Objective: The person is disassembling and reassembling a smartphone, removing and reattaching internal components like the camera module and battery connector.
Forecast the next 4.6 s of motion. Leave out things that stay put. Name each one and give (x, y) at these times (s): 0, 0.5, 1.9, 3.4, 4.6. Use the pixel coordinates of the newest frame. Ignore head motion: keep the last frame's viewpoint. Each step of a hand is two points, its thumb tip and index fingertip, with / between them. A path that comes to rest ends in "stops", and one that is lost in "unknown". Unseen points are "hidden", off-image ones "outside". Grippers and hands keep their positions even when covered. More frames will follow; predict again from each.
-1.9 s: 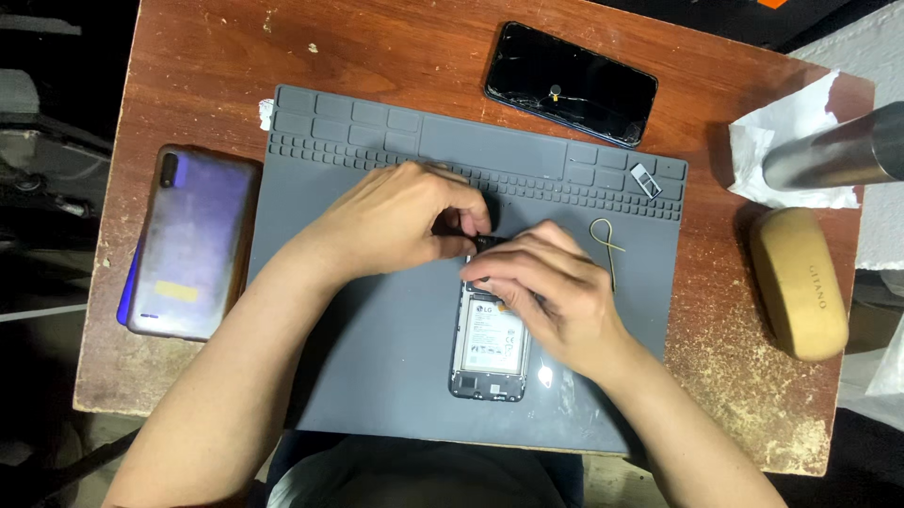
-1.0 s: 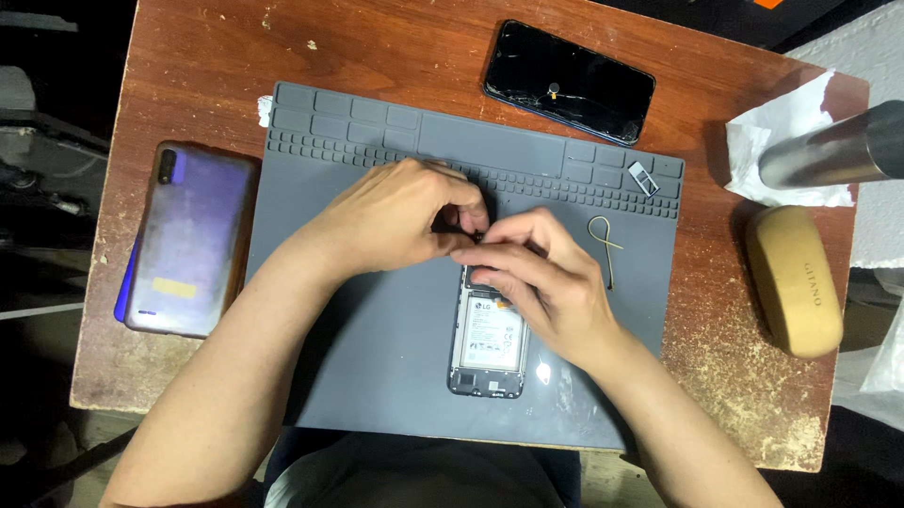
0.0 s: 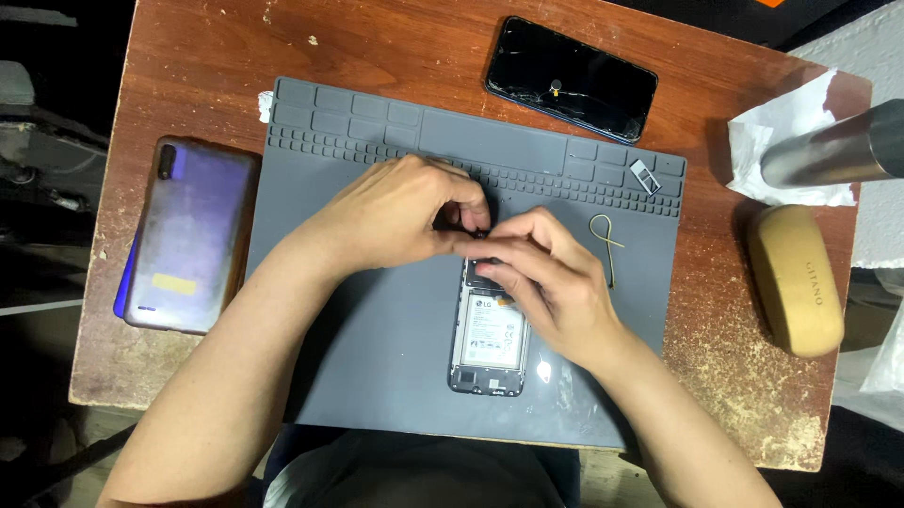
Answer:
small black precision screwdriver: (487, 262) (496, 249) (505, 260) (510, 253) (496, 258)
left hand: (470, 249)/(471, 235) (467, 250)/(465, 236) (477, 267)/(460, 260) (463, 259)/(447, 256) (462, 261)/(443, 256)
right hand: (483, 263)/(465, 249) (492, 256)/(468, 229) (497, 260)/(486, 246) (507, 255)/(496, 245) (496, 255)/(484, 250)

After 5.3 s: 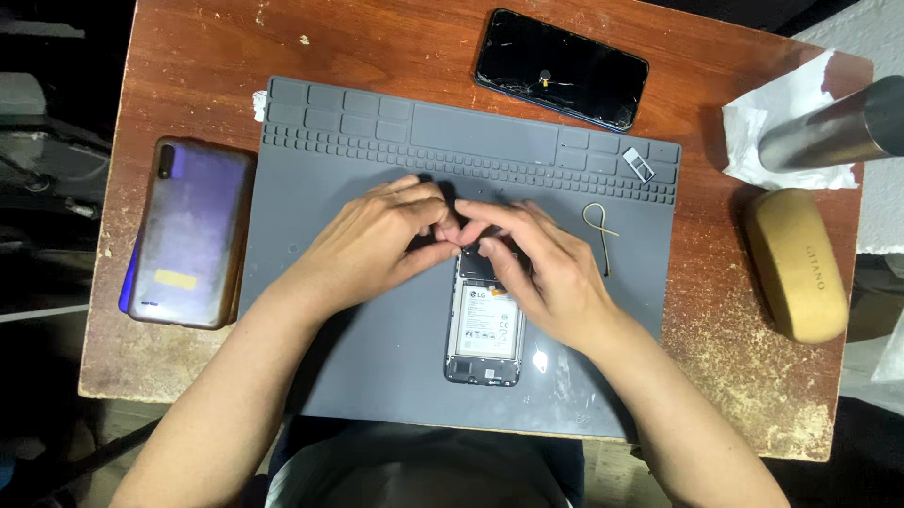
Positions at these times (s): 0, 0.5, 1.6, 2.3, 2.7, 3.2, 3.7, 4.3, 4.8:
small black precision screwdriver: (489, 236) (489, 235) (519, 221) (521, 222) (525, 219) (527, 220) (510, 245) (491, 258) (489, 256)
left hand: (454, 249)/(436, 246) (457, 252)/(440, 245) (456, 249)/(443, 245) (459, 243)/(443, 243) (459, 241)/(444, 239) (448, 191)/(443, 188) (450, 191)/(444, 190) (443, 180)/(448, 178) (445, 184)/(448, 181)
right hand: (481, 239)/(457, 212) (490, 236)/(462, 215) (522, 218)/(501, 206) (526, 220)/(502, 207) (530, 219)/(509, 207) (535, 217)/(517, 200) (506, 244)/(508, 221) (475, 260)/(474, 249) (475, 259)/(471, 250)

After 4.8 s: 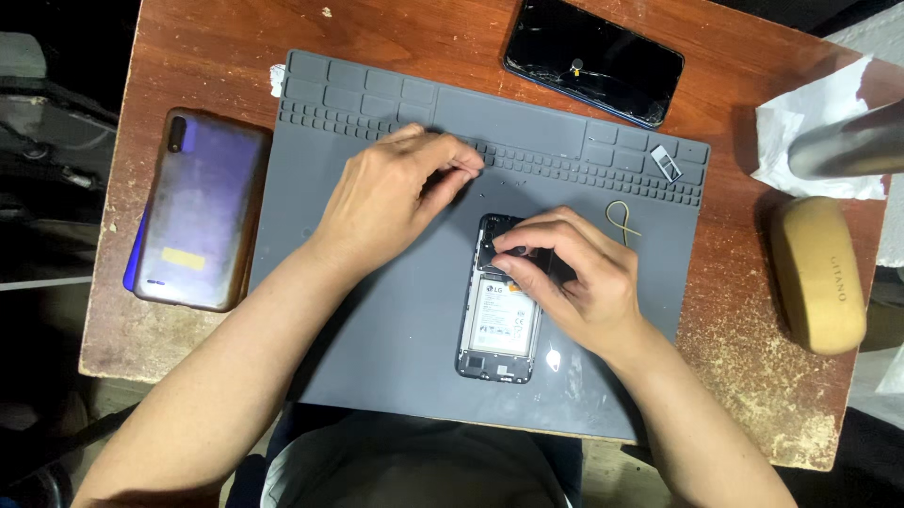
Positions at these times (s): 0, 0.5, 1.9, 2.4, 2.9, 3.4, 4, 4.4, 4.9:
small black precision screwdriver: (514, 253) (509, 260) (511, 257) (509, 266) (502, 282) (504, 273) (509, 260) stops
left hand: (468, 174)/(472, 171) (468, 178)/(463, 171) (468, 178)/(466, 171) (470, 177)/(467, 172) (470, 178)/(467, 173) (469, 178)/(468, 173) (474, 187)/(474, 180) (461, 268)/(456, 262) (474, 272)/(466, 271)
right hand: (499, 254)/(496, 245) (494, 261)/(492, 248) (509, 262)/(481, 245) (502, 268)/(479, 249) (488, 282)/(475, 270) (489, 282)/(482, 283) (501, 271)/(481, 243) (506, 267)/(479, 247) (507, 261)/(486, 252)

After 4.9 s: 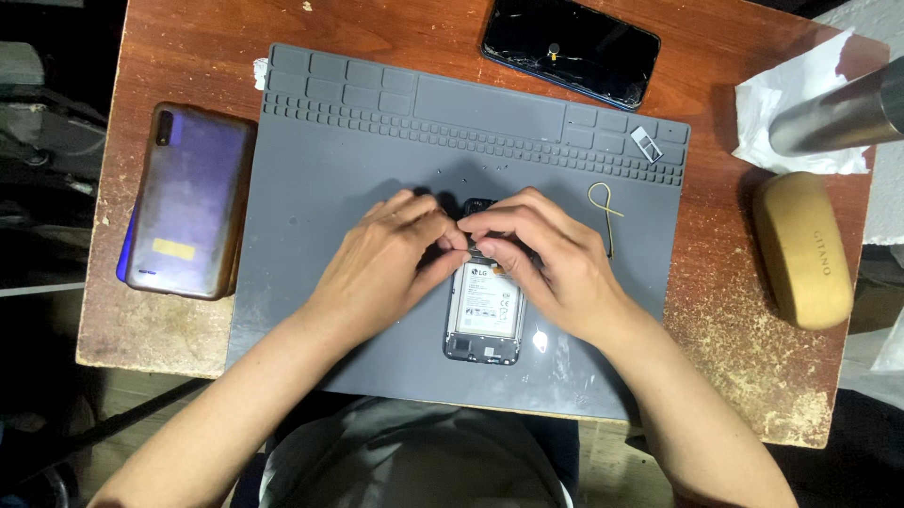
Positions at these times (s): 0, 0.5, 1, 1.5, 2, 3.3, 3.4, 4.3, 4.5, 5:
small black precision screwdriver: (489, 237) (511, 227) (527, 232) (535, 248) (534, 249) (513, 256) (514, 256) (510, 257) (520, 247) (521, 249)
left hand: (458, 255)/(449, 254) (457, 248)/(445, 244) (448, 171)/(440, 168) (448, 155)/(443, 158) (457, 159)/(449, 162) (461, 176)/(454, 174) (461, 176)/(454, 177) (466, 182)/(456, 185) (466, 182)/(456, 187) (483, 216)/(478, 213)
right hand: (483, 238)/(463, 229) (500, 223)/(489, 218) (517, 234)/(529, 211) (523, 248)/(533, 239) (522, 246)/(531, 240) (509, 258)/(505, 246) (509, 260)/(501, 247) (506, 258)/(496, 248) (520, 249)/(508, 214) (524, 244)/(501, 230)

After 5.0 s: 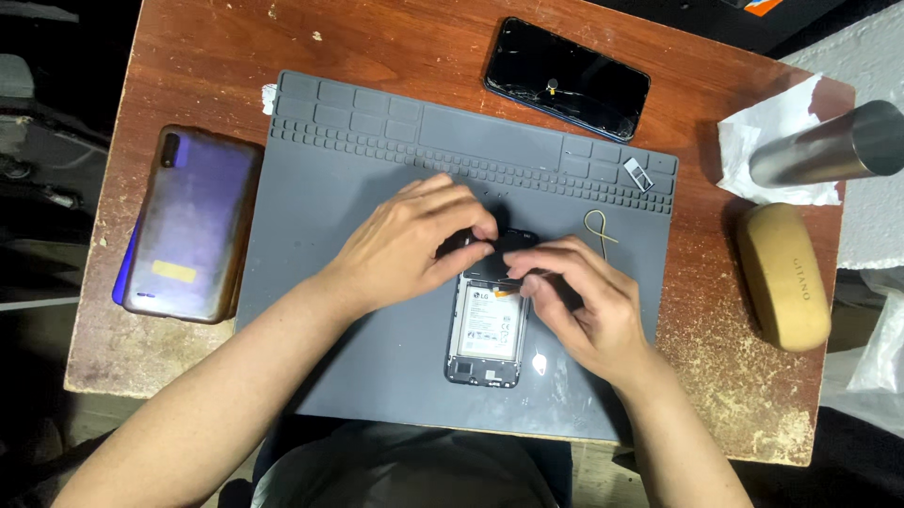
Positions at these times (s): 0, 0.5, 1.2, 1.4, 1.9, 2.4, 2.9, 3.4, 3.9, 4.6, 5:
small black precision screwdriver: (527, 277) (525, 279) (528, 275) (540, 267) (541, 269) (539, 265) (540, 264) (537, 262) (541, 259) stops
left hand: (487, 242)/(482, 240) (492, 272)/(489, 262) (495, 282)/(482, 270) (492, 282)/(482, 278) (489, 279)/(478, 275) (489, 279)/(477, 275) (487, 280)/(479, 274) (485, 284)/(472, 280) (469, 242)/(463, 241) (454, 196)/(448, 194) (453, 187)/(448, 189)
right hand: (530, 272)/(507, 257) (525, 275)/(507, 264) (524, 271)/(514, 270) (534, 263)/(523, 262) (529, 263)/(523, 263) (536, 260)/(526, 258) (541, 259)/(529, 257) (530, 258)/(520, 255) (544, 253)/(532, 249) (547, 251)/(538, 246) (548, 250)/(538, 244)

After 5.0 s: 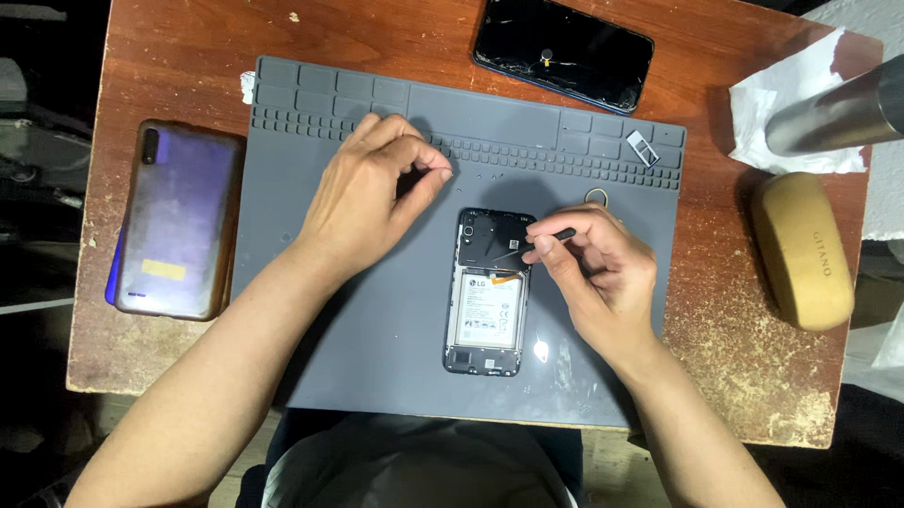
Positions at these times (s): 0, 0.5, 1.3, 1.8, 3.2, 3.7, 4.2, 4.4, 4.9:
small black precision screwdriver: (541, 241) (546, 243) (530, 257) (524, 257) (521, 259) (511, 269) (522, 261) (530, 252) (562, 268)
left hand: (443, 172)/(437, 174) (466, 199)/(464, 194) (485, 258)/(484, 244) (485, 257)/(482, 242) (490, 270)/(479, 262) (490, 267)/(480, 263) (491, 262)/(473, 262) (483, 257)/(472, 253) (501, 271)/(500, 259)
right hand: (544, 235)/(534, 229) (555, 229)/(548, 223) (523, 252)/(515, 249) (512, 264)/(514, 238) (515, 264)/(501, 247) (512, 265)/(500, 252) (527, 254)/(519, 244) (538, 244)/(529, 237) (556, 267)/(564, 259)

